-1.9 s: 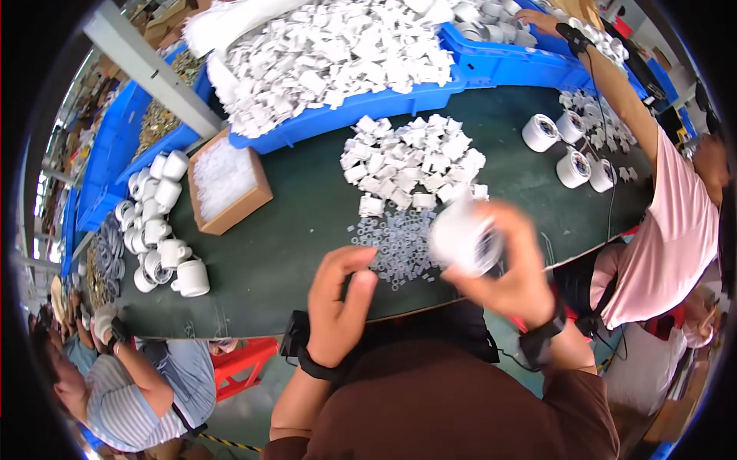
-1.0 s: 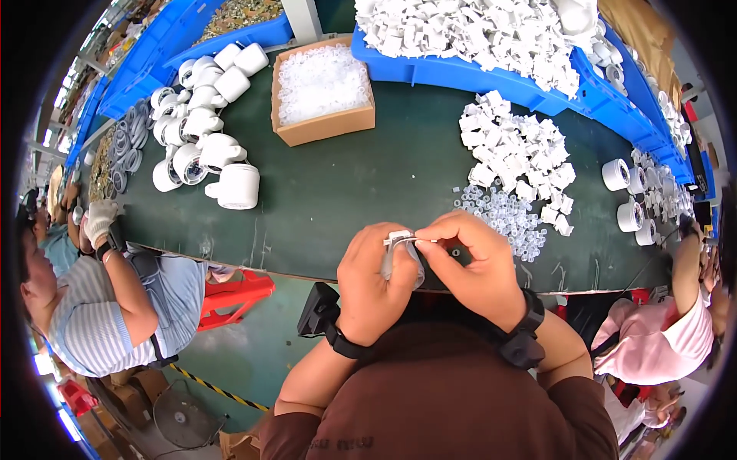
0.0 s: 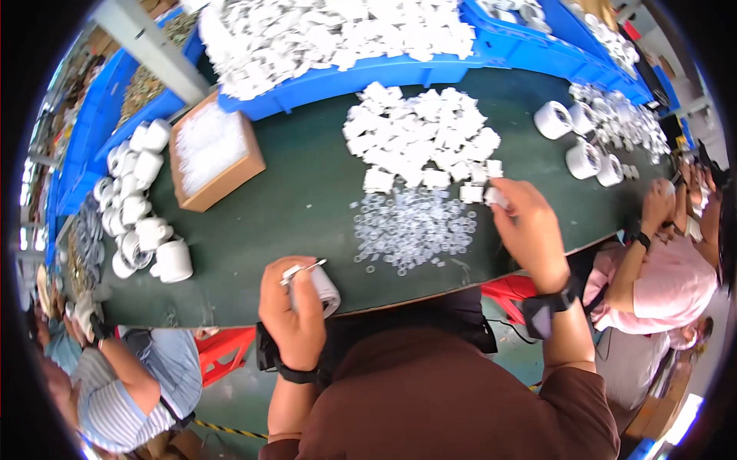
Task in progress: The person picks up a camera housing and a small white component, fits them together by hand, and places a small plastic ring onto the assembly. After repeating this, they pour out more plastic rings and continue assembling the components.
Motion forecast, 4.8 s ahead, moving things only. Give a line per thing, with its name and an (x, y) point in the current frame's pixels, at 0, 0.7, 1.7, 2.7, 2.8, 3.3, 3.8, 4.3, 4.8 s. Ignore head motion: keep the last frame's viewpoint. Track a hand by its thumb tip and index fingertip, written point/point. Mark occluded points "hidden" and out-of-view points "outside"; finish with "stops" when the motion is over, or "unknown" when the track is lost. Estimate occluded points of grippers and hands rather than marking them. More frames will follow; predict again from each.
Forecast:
white camera housing: (317, 291) (316, 278) (308, 292) (343, 294) (342, 294) (345, 298) (340, 296) (166, 237) (163, 228)
white camera housing: (553, 120) (553, 120) (553, 120) (553, 120) (553, 120) (553, 120) (553, 120) (553, 120) (541, 133)
white camera housing: (583, 160) (583, 160) (583, 160) (583, 160) (583, 160) (583, 160) (583, 160) (583, 160) (564, 173)
small white plastic cover: (496, 198) (328, 267) (306, 281) (349, 279) (347, 278) (347, 286) (346, 275) hidden hidden
left hand: (302, 273)/(307, 268) (314, 275)/(313, 248) (323, 282)/(316, 264) (355, 287)/(348, 270) (354, 286)/(347, 269) (354, 289)/(342, 273) (349, 285)/(338, 281) (180, 223)/(158, 210) (212, 234)/(177, 211)
right hand: (500, 208)/(496, 182) (340, 281)/(318, 248) (332, 293)/(314, 270) (380, 281)/(372, 274) (377, 282)/(368, 276) (357, 280)/(350, 272) (356, 272)/(348, 266) (534, 132)/(556, 108) (547, 125)/(551, 120)

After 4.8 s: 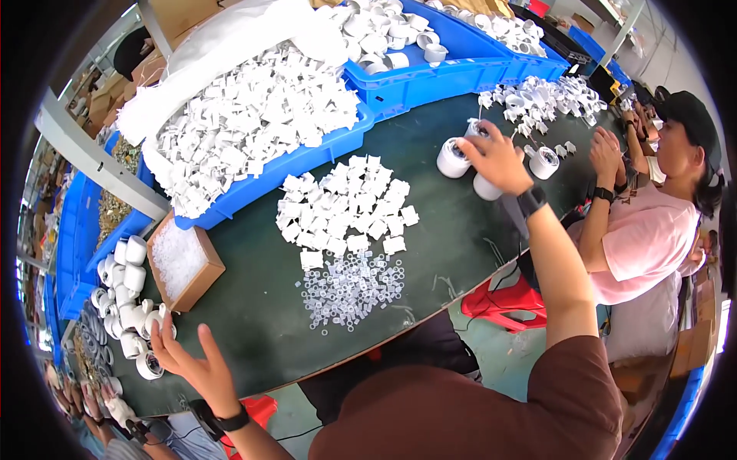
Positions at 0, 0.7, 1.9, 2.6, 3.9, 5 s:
white camera housing: (544, 162) (532, 150) (284, 359) (286, 364) (275, 360) (289, 365)
white camera housing: (454, 158) (426, 208) stops
white camera housing: (488, 185) (465, 230) stops
white camera housing: (479, 135) (454, 174) stops
small white plastic cover: (394, 245) (394, 245) (394, 245) (391, 246) (290, 350) (295, 352)
left hand: (196, 328)/(165, 315) (289, 358)/(285, 344) (288, 351)/(281, 339) (279, 351)/(278, 347) (279, 355)/(274, 340) (299, 356)/(290, 344)
right hand: (458, 147)/(465, 139) (529, 146)/(544, 135) (296, 348)/(289, 343) (394, 254)/(382, 245) (302, 362)/(278, 338) (393, 308)/(388, 306)

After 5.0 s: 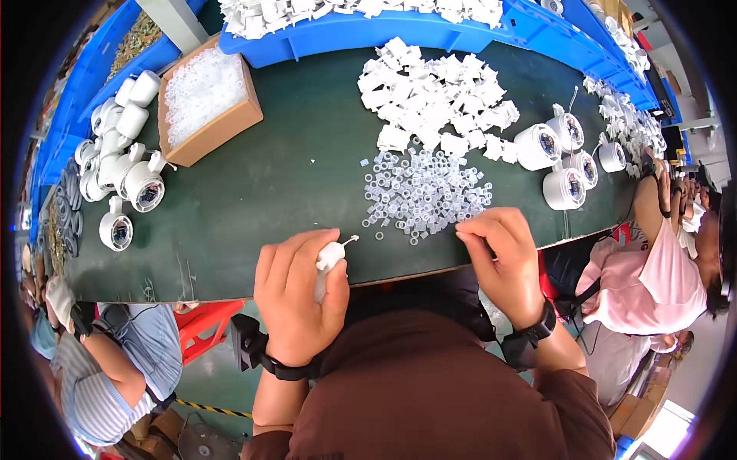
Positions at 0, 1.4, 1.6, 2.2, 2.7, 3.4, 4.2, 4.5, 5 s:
white camera housing: (325, 273) (334, 283) (309, 280) (155, 203) stops
white camera housing: (538, 146) (538, 146) (538, 146) (517, 145) (322, 266) (316, 265) (310, 277) (318, 273) (308, 271)
small white plastic cover: hidden hidden hidden hidden hidden hidden (450, 138) (460, 137) (463, 127)
small clear plastic ring: (458, 229) (349, 253) (328, 256) hidden hidden hidden hidden hidden hidden
left hand: (336, 263)/(327, 243) (349, 267)/(335, 263) (315, 268)/(303, 254) (322, 261)/(276, 200) (342, 274)/(318, 226) (321, 252)/(319, 236) (308, 260)/(311, 250) (323, 256)/(322, 248) (308, 250)/(307, 243)
right hand: (462, 236)/(461, 231) (360, 254)/(347, 247) (364, 252)/(353, 243) (505, 180)/(527, 127) (361, 251)/(342, 182) (334, 247)/(333, 240) (459, 151)/(448, 130) (463, 147)/(451, 123) (463, 141)/(452, 119)

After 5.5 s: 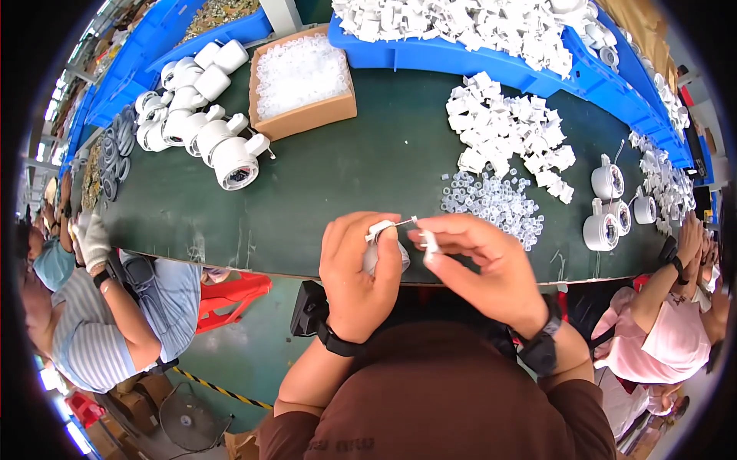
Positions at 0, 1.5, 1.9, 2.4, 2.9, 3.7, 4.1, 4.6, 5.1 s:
white camera housing: (386, 253) (392, 263) (391, 265) (396, 273) (393, 275) (385, 267) (270, 165) stops
white camera housing: (600, 230) (600, 230) (600, 230) (600, 230) (600, 230) (600, 230) (603, 227) (501, 236) (387, 258)
small white plastic cover: (428, 244) (384, 248) (402, 248) (410, 257) (407, 260) (402, 249) hidden hidden hidden
small clear plastic ring: hidden hidden (512, 248) (420, 252) (414, 257) (408, 248) hidden hidden hidden
left hand: (390, 234)/(392, 222) (392, 255)/(393, 234) (401, 257)/(403, 232) (404, 266)/(410, 241) (408, 268)/(406, 244) (397, 260)/(394, 254) (297, 200)/(241, 164) (440, 269)/(444, 219) (390, 257)/(387, 231)
right hand: (435, 260)/(423, 220) (456, 269)/(452, 249) (519, 252)/(524, 248) (442, 266)/(432, 258) (428, 261)/(416, 248) (415, 251)/(407, 243) (581, 231)/(612, 213) (485, 268)/(516, 207) (413, 252)/(400, 225)

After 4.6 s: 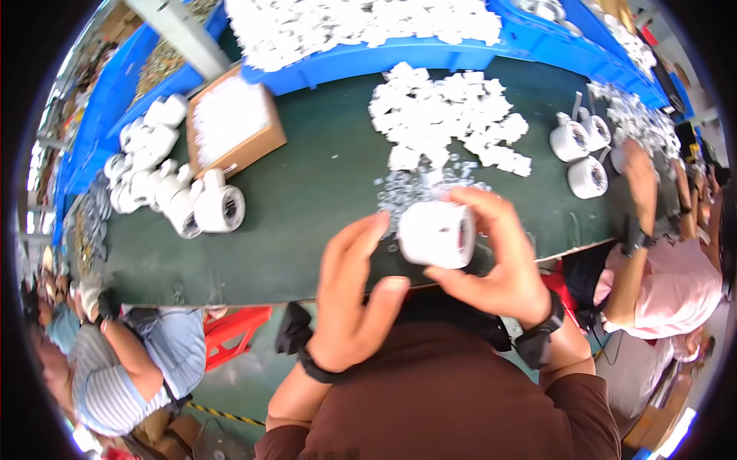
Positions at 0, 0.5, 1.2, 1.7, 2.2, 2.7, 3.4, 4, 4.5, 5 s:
white camera housing: (436, 233) (332, 276) (338, 279) (332, 278) (368, 300) (341, 311) (316, 273) (320, 264) (326, 261) (325, 260)
small white plastic cover: (521, 167) (521, 167) (521, 167) (517, 160) (406, 237) (350, 251) (335, 263) (335, 259) stops
left hand: (387, 277)/(377, 227) (340, 272)/(330, 248) (334, 264)/(334, 257) (323, 259)/(326, 256) (369, 276)/(374, 269) (354, 293)/(352, 280) (324, 266)/(322, 245) (329, 271)/(329, 243) stops
right hand: (439, 266)/(455, 196) (353, 266)/(335, 242) (361, 268)/(348, 254) (521, 174)/(522, 148) (422, 246)/(400, 221) (357, 259)/(336, 233) (349, 282)/(328, 248) (343, 274)/(336, 248) (341, 276)/(341, 253) (335, 273)/(340, 251)

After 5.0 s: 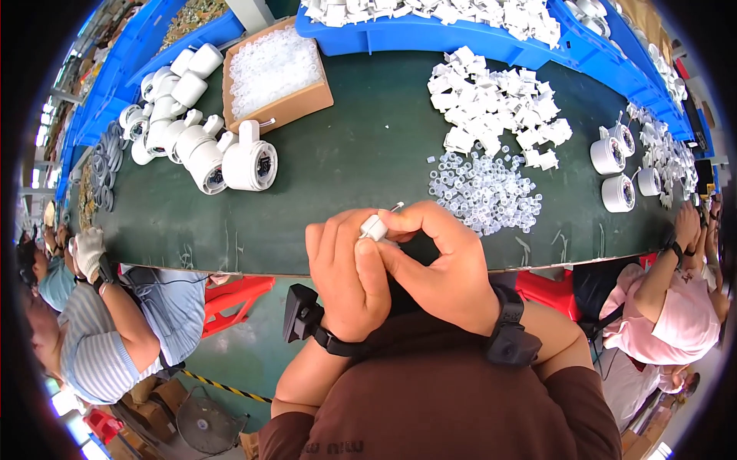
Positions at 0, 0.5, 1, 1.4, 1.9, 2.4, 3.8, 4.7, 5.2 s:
white camera housing: (371, 233) (367, 276) (378, 260) (382, 259) (380, 264) (375, 264) (178, 155) (170, 173) (170, 173)
white camera housing: (617, 193) (617, 193) (617, 193) (617, 193) (617, 193) (617, 193) (618, 189) (409, 209) (365, 236)
small white plastic cover: (375, 229) (350, 235) (386, 242) (399, 240) (388, 247) hidden hidden hidden hidden
small clear plastic ring: hidden hidden hidden (519, 224) (394, 246) hidden hidden hidden hidden
left hand: (370, 243)/(373, 217) (343, 242)/(364, 226) (368, 254)/(368, 234) (377, 253)/(381, 228) (391, 257)/(389, 234) (398, 253)/(389, 237) (193, 158)/(176, 139) (318, 154)/(301, 110) (380, 241)/(363, 206)
right hand: (377, 249)/(386, 226) (383, 243)/(375, 234) (444, 249)/(444, 239) (528, 231)/(528, 220) (414, 253)/(401, 247) (407, 243)/(398, 233) (613, 196)/(632, 180) (407, 249)/(421, 168) (406, 246)/(392, 198)

